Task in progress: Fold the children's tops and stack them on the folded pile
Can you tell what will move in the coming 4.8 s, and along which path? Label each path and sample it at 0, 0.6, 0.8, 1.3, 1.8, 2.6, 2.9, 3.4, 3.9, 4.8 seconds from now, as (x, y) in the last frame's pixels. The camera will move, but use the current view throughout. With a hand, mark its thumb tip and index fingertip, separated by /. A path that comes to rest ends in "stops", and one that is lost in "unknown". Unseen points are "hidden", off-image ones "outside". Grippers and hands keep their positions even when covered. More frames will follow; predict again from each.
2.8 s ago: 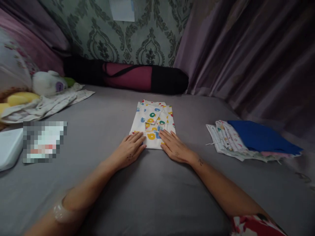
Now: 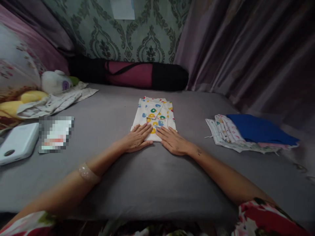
white child's top with colorful letters: (154, 119) (154, 117) (155, 117) (155, 118) (153, 140) (154, 129) stops
left hand: (152, 143)/(154, 128) (152, 140)/(151, 141) (151, 137)/(152, 136) (131, 134)/(141, 130) (125, 154)/(131, 154) (135, 118)/(135, 119) (136, 118)/(135, 119) (135, 117)/(133, 118) (152, 127)/(151, 118) (148, 124)/(147, 118)
right hand: (161, 143)/(154, 133) (161, 144)/(156, 133) (169, 137)/(161, 130) (178, 137)/(164, 131) (188, 160)/(174, 156) (171, 119)/(173, 120) (172, 118)/(173, 121) (172, 118)/(174, 120) (154, 128)/(151, 119) (151, 125)/(151, 117)

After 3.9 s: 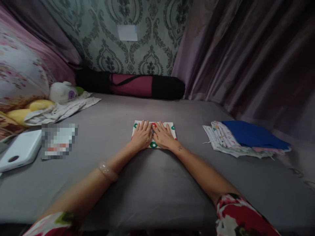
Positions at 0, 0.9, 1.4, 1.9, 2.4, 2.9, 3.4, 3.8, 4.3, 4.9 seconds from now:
left hand: (152, 133)/(152, 124) (148, 130)/(147, 124) (143, 129)/(143, 122) (78, 141)/(69, 137) (74, 142)/(63, 144) (142, 133)/(143, 126) (150, 131)/(149, 125) (152, 130)/(148, 124) (148, 131)/(144, 124) (146, 132)/(139, 125)
right hand: (154, 134)/(152, 125) (152, 131)/(151, 123) (146, 134)/(147, 126) (147, 133)/(147, 126) (147, 133)/(147, 126) (148, 131)/(148, 122) (153, 131)/(153, 124) (157, 131)/(159, 123) (162, 131)/(165, 123) (163, 131)/(165, 124)

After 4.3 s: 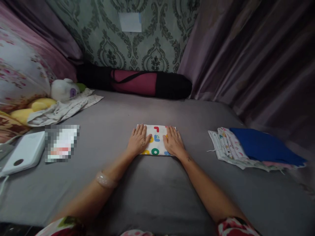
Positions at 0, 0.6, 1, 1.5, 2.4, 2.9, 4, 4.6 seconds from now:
white child's top with colorful letters: (157, 140) (157, 140) (157, 140) (157, 140) (157, 140) (157, 140) (157, 140) (158, 120)
left hand: (150, 135)/(146, 127) (148, 137)/(141, 128) (141, 134)/(135, 127) (140, 134)/(135, 131) (153, 142)/(155, 133) (152, 138)/(149, 128) (149, 129)/(147, 126) (143, 115)/(145, 112)
right hand: (165, 136)/(168, 127) (165, 136)/(168, 128) (165, 136)/(168, 128) (165, 136)/(168, 128) (159, 140)/(158, 129) (161, 138)/(162, 129) (169, 131)/(168, 126) (177, 119)/(172, 117)

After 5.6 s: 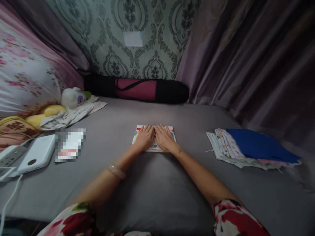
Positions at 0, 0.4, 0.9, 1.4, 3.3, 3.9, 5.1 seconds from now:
white child's top with colorful letters: (155, 138) (155, 138) (155, 138) (155, 138) (161, 145) (245, 140) (261, 143)
left hand: (153, 135)/(153, 128) (154, 134)/(153, 127) (150, 133)/(147, 126) (149, 135)/(146, 128) (149, 139)/(149, 140) (218, 128)/(219, 123) (256, 147)/(248, 145)
right hand: (157, 135)/(155, 128) (156, 134)/(156, 127) (163, 133)/(166, 127) (156, 134)/(155, 128) (178, 143)/(179, 142) (271, 143)/(264, 136) (289, 146)/(285, 144)

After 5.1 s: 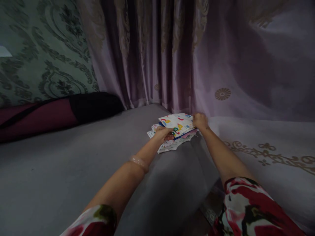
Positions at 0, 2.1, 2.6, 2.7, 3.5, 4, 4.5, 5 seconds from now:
white child's top with colorful letters: (178, 123) hidden hidden hidden (160, 136) stops
pale pink long-sleeved baby top: outside outside outside outside outside outside (12, 201) (93, 181)
right hand: (193, 117)/(192, 116) (41, 221)/(38, 208) (40, 220)/(39, 206) (39, 221)/(39, 207) (38, 221)/(37, 208) (48, 199)/(40, 194) (47, 153)/(57, 144) (118, 142)/(120, 142)

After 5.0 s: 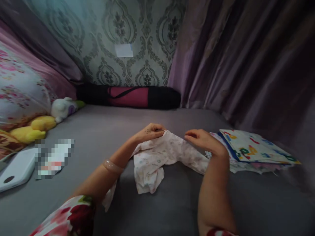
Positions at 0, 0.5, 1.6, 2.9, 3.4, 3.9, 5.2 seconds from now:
pale pink long-sleeved baby top: (157, 156) (154, 158) (145, 143) (147, 112) (150, 121) (148, 118) (137, 142)
right hand: (183, 136)/(182, 137) (171, 136)/(169, 137) (168, 123)/(171, 124) (175, 95)/(178, 97) (172, 99)/(175, 101) (174, 98)/(175, 100) (172, 99)/(174, 103)

